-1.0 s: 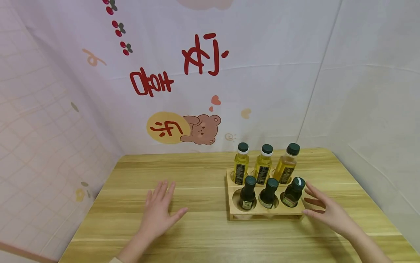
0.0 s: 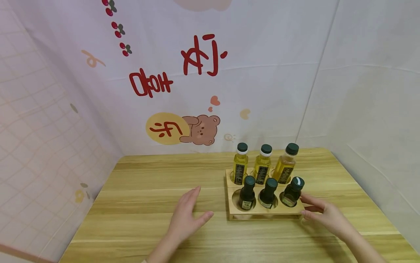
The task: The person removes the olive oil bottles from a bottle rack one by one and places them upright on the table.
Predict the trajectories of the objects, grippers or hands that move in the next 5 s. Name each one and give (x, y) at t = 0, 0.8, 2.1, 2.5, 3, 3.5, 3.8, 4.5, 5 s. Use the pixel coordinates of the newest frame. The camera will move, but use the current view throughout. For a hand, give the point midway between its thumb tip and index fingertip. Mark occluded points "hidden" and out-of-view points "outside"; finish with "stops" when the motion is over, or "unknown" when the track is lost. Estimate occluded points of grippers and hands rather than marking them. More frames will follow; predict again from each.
small dark green olive oil bottle: (247, 194) (247, 194) (247, 194) (247, 194) (247, 194) (248, 195) (245, 190) (228, 175) (209, 177)
left hand: (207, 200) (232, 197) (252, 186) (252, 185) (253, 182) (254, 183) (248, 180) (229, 164) (209, 166)

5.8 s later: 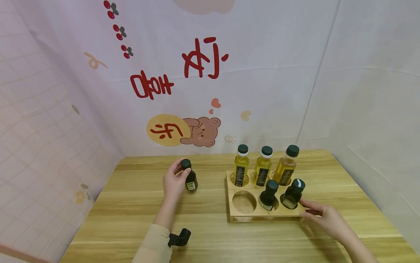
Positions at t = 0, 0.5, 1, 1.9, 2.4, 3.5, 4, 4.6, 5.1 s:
left hand: (187, 165) (183, 162) (184, 163) (184, 163) (184, 162) (177, 168) (184, 175) (201, 179) (223, 183)

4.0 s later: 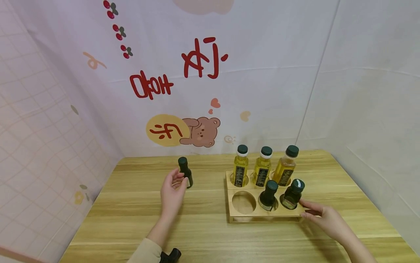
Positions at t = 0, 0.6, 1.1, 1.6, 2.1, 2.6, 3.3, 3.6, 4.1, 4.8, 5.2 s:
dark olive oil bottle with white label: (268, 197) (268, 197) (268, 197) (268, 197) (268, 197) (268, 197) (268, 196) (268, 196) (267, 195) (253, 181) (238, 178)
left hand: (183, 175) (201, 179) (223, 183) (245, 188) (263, 191) (273, 189) (276, 187) (276, 187) (274, 185) (255, 169) (238, 166)

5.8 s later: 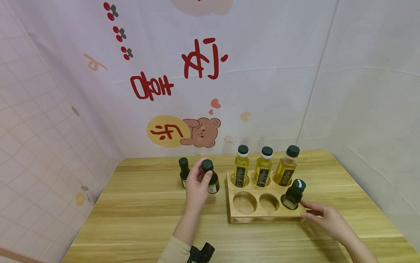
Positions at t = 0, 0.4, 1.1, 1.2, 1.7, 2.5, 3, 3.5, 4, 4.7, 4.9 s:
dark olive oil bottle with white label: (211, 178) (199, 181) (188, 184) (187, 184) (182, 186) stops
left hand: (210, 165) (198, 169) (184, 171) (184, 172) (180, 175) (179, 177) (181, 178) (176, 177) (168, 176) (180, 178) (188, 180)

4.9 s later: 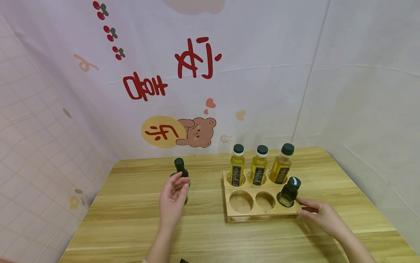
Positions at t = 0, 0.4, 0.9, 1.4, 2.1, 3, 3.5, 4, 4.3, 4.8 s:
left hand: (184, 180) (201, 184) (226, 186) (244, 190) (263, 195) (285, 193) (286, 189) (289, 188) (294, 185) (298, 184)

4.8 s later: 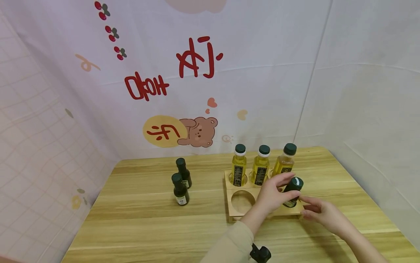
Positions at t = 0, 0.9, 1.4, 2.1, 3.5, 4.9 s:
square dark oil bottle with white-marked cap: (292, 192) (291, 193) (288, 189) (271, 193) (223, 192) (182, 202)
left hand: (300, 184) (300, 184) (295, 178) (277, 183) (224, 182) (180, 191)

